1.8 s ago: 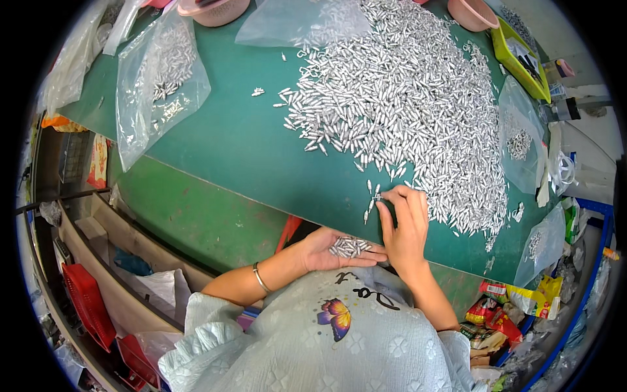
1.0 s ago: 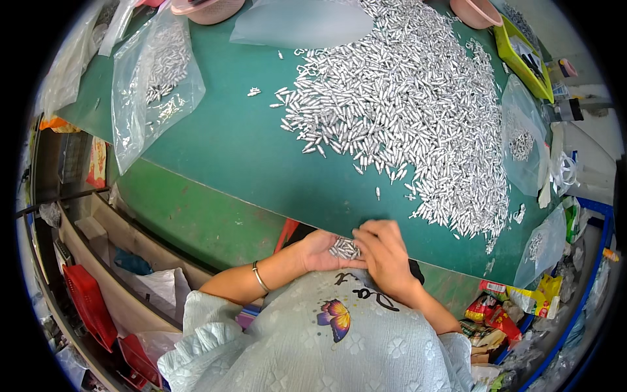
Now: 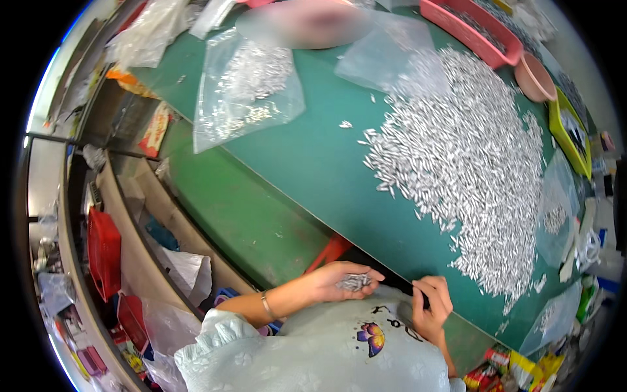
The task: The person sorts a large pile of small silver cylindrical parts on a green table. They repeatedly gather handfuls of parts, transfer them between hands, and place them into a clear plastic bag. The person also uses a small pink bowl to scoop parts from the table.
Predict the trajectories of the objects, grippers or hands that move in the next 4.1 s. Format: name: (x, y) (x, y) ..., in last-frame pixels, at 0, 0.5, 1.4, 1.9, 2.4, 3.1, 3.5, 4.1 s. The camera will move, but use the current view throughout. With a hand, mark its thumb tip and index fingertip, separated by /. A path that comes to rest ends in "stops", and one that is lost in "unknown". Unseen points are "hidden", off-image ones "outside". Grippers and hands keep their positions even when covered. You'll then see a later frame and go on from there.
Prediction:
clear plastic bag of silver parts: (247, 86) (247, 86) (243, 81) (230, 53) (227, 61) (241, 67) (248, 64) (247, 62)
handful of small silver parts: (354, 282) (243, 78) hidden hidden hidden hidden hidden hidden
left hand: (365, 265)/(379, 276) (235, 68)/(243, 60) (206, 125)/(203, 124) (162, 32)/(163, 36) (163, 53)/(166, 51) (263, 79)/(281, 68) (259, 47)/(258, 44) (263, 44)/(259, 43)
right hand: (415, 288)/(416, 283) (405, 289)/(404, 285) (343, 201)/(357, 162) (277, 38)/(280, 53) (283, 25)/(289, 44) (308, 26)/(310, 45) (301, 26)/(301, 45) (303, 17)/(303, 33)

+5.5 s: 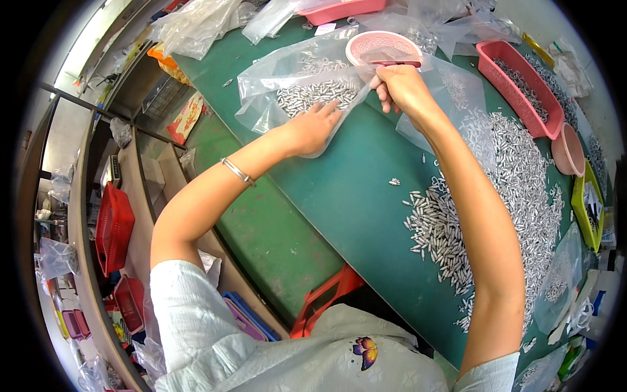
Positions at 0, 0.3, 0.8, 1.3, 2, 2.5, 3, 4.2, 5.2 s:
clear plastic bag of silver parts: (299, 93) (311, 89) (318, 88) (315, 100) stops
left hand: (315, 135)/(343, 108) (310, 106)/(333, 86) (319, 102)/(333, 86) (405, 239)/(423, 218) (406, 293)/(431, 276) (396, 288)/(409, 280) (389, 316)/(391, 335) (381, 297)/(392, 316) (392, 304)/(402, 319)
right hand: (378, 69)/(372, 87) (393, 75)/(390, 95) (409, 123)/(403, 131) (426, 278)/(449, 252) (438, 317)/(449, 302) (430, 305)/(439, 299) (415, 304)/(427, 294) (395, 283)/(407, 271) (422, 281)/(429, 270)

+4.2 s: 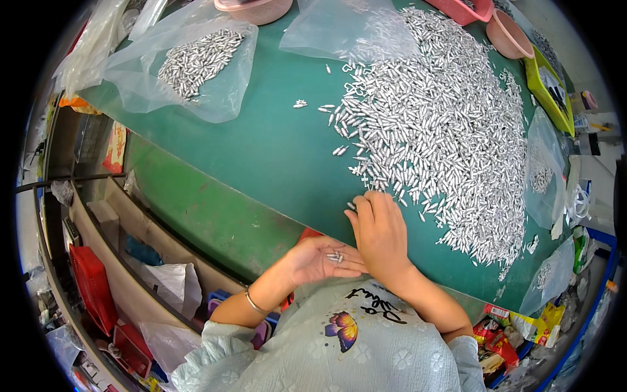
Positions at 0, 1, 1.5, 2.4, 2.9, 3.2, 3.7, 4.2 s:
handful of small silver parts: (335, 257) (351, 259) (350, 258) (357, 264) (360, 264) (362, 263) (367, 264) (368, 263)
left hand: (342, 240)/(363, 256) (357, 244)/(377, 257) (352, 242)/(376, 252) (357, 238)/(382, 250) (362, 234)/(387, 254) (365, 235)/(390, 253) (364, 229)/(393, 245) (367, 226)/(396, 246)
right hand: (349, 219)/(355, 201) (379, 207)/(381, 191) (379, 241)/(385, 229) (377, 272)/(378, 255) (409, 231)/(414, 216) (403, 217)/(416, 198) (379, 265)/(382, 251) (378, 246)/(383, 234)

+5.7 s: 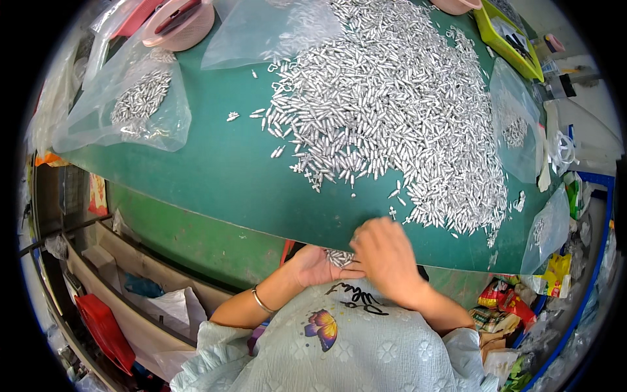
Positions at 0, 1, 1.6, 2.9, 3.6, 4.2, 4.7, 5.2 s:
handful of small silver parts: (339, 258) (340, 258) (338, 257) (300, 250) (313, 254) (331, 258) (338, 255) (333, 257)
left hand: (333, 224)/(364, 237) (343, 235)/(363, 246) (346, 238)/(364, 247) (297, 227)/(317, 233) (311, 238)/(331, 243) (340, 235)/(363, 248) (332, 227)/(360, 236) (334, 234)/(355, 239)
right hand: (357, 249)/(358, 238) (388, 184)/(391, 172) (370, 235)/(368, 225) (313, 261)/(302, 239) (331, 263)/(328, 247) (362, 221)/(359, 205) (349, 248)/(348, 228) (352, 274)/(344, 260)

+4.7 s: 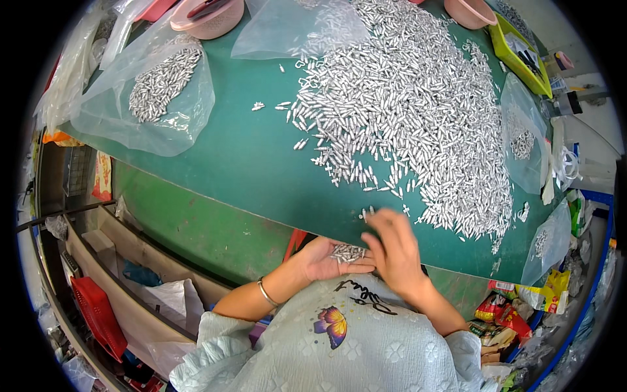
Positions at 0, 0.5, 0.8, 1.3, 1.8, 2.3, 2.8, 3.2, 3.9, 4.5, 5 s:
handful of small silver parts: (348, 253) (343, 255) (345, 255) (345, 255) (349, 256) (352, 256) (347, 255) (343, 254) (350, 256) (323, 257) hidden
left hand: (344, 224)/(371, 235) (345, 231)/(366, 238) (348, 233)/(368, 238) (351, 233)/(369, 242) (353, 229)/(375, 242) (358, 230)/(379, 245) (349, 224)/(373, 234) (350, 229)/(375, 241) (356, 240)/(369, 246) (332, 242)/(346, 246) (142, 91)/(149, 89)
right hand: (361, 245)/(363, 225) (362, 271)/(355, 257) (359, 248)/(364, 236) (385, 200)/(389, 187) (375, 243)/(372, 231) (396, 196)/(399, 186) (367, 260)/(364, 248) (367, 201)/(369, 188) (359, 199)/(368, 179) (355, 192)/(356, 176) (359, 191)/(359, 176)

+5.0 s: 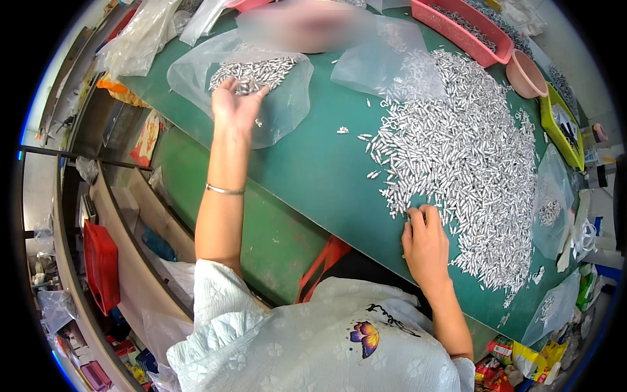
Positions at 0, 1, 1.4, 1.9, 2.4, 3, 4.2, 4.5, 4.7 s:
left hand: (235, 76)/(237, 77) (360, 233)/(386, 250) (377, 247)/(395, 265) (372, 243)/(395, 256) (361, 240)/(382, 252) (370, 241)/(396, 257) (373, 259)/(385, 267) (372, 255)/(383, 264) (374, 249)/(386, 258)
right hand: (408, 226)/(412, 213) (368, 277)/(363, 265) (407, 222)/(407, 208) (387, 269)/(385, 254) (366, 286)/(363, 272) (381, 275)/(381, 266) (476, 237)/(468, 236) (495, 197)/(487, 200) (522, 175)/(515, 175)

